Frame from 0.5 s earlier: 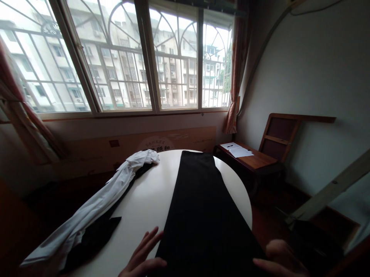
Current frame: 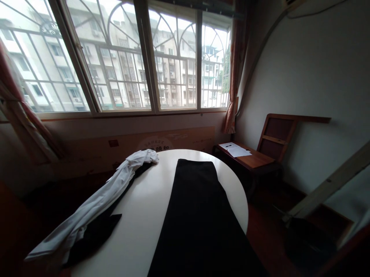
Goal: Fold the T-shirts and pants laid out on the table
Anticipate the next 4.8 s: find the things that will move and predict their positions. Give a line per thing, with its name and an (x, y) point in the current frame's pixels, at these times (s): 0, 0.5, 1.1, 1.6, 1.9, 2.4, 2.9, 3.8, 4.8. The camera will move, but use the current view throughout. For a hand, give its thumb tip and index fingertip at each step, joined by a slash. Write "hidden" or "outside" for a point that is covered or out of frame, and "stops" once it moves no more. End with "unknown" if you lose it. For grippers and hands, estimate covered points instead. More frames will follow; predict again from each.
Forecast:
black pants: hidden (204, 233) (199, 196) (199, 199) (199, 197) (198, 193) stops

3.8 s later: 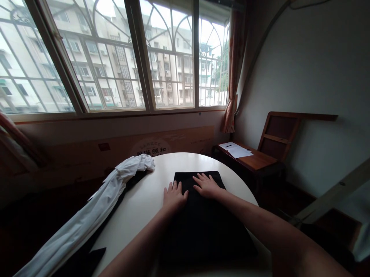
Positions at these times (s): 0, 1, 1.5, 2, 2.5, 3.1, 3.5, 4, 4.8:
black pants: (203, 214) (203, 214) (203, 214) (205, 212) (210, 196) (224, 165) (220, 140) (223, 170) (221, 171)
left hand: (187, 191)/(180, 183) (191, 182)/(189, 173) (169, 266)/(195, 244) (165, 253)/(176, 240) (178, 206)/(180, 200) (195, 127)/(194, 128) (201, 136)/(201, 133) (209, 192)/(218, 188) (217, 194)/(221, 192)
right hand: (193, 186)/(193, 177) (206, 177)/(202, 171) (254, 261)/(227, 234) (252, 247)/(236, 232) (257, 203)/(249, 197) (244, 120)/(244, 118) (239, 128)/(239, 128) (249, 167)/(245, 164) (230, 165)/(225, 156)

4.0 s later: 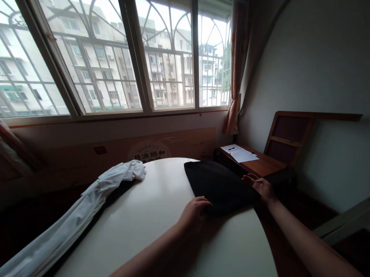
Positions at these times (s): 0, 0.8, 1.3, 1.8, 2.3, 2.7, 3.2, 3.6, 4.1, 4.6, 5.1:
black pants: (221, 185) (219, 185) (218, 188) (216, 191) (213, 217) stops
left hand: (203, 214)/(214, 208) (212, 217)/(218, 214) (213, 221)/(218, 218) (214, 234)/(218, 220) (166, 221)/(170, 220) (149, 217)/(152, 220) (154, 224)/(157, 220) (155, 225)/(157, 221) (154, 227)/(158, 220) stops
right hand: (254, 179)/(249, 175) (230, 175)/(225, 164) (233, 178)/(227, 168) (232, 176)/(227, 164) (193, 179)/(192, 171) (172, 210)/(169, 202) (167, 228)/(162, 212) (159, 237)/(160, 219) (158, 239)/(161, 219) (158, 237)/(157, 226) (160, 233)/(158, 219)

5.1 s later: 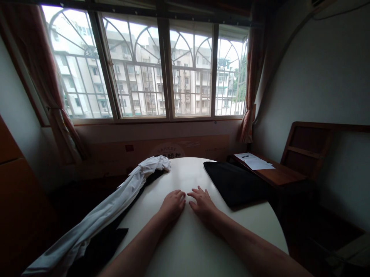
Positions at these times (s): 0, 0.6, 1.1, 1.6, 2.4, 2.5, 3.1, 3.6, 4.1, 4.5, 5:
white T-shirt: (114, 202) (114, 202) (114, 202) (114, 202) (114, 202) (114, 202) (114, 202) (114, 202) (114, 202) (110, 209) (117, 208)
left hand: (184, 200)/(185, 196) (184, 200)/(186, 196) (184, 200)/(186, 197) (184, 200)/(186, 196) (184, 200)/(185, 196) (184, 200)/(185, 196) (184, 199)/(186, 197) (184, 199)/(186, 197) (157, 184)/(156, 182) (131, 189)/(128, 187) (158, 178)/(157, 179)

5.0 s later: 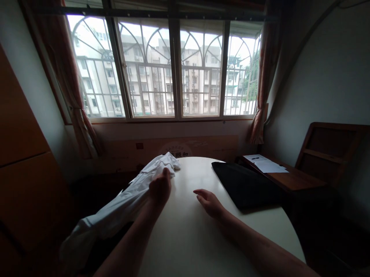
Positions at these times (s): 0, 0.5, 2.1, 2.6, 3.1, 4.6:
white T-shirt: (128, 202) hidden (194, 212) (195, 219) (225, 215) (220, 227)
off-white T-shirt: hidden hidden (143, 178) (137, 191) stops

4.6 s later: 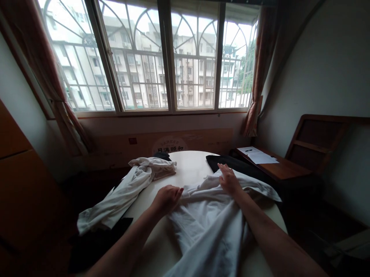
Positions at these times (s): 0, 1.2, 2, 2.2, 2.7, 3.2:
left hand: (183, 189)/(178, 199) (193, 208)/(195, 215) (196, 221)/(196, 224) (198, 221)/(199, 224) (175, 187)/(176, 188) (170, 183)/(169, 187)
right hand: (221, 177)/(218, 165) (218, 186)/(203, 174) (217, 187)/(201, 178) (216, 188)/(201, 181) (216, 175)/(216, 177) (217, 170)/(217, 172)

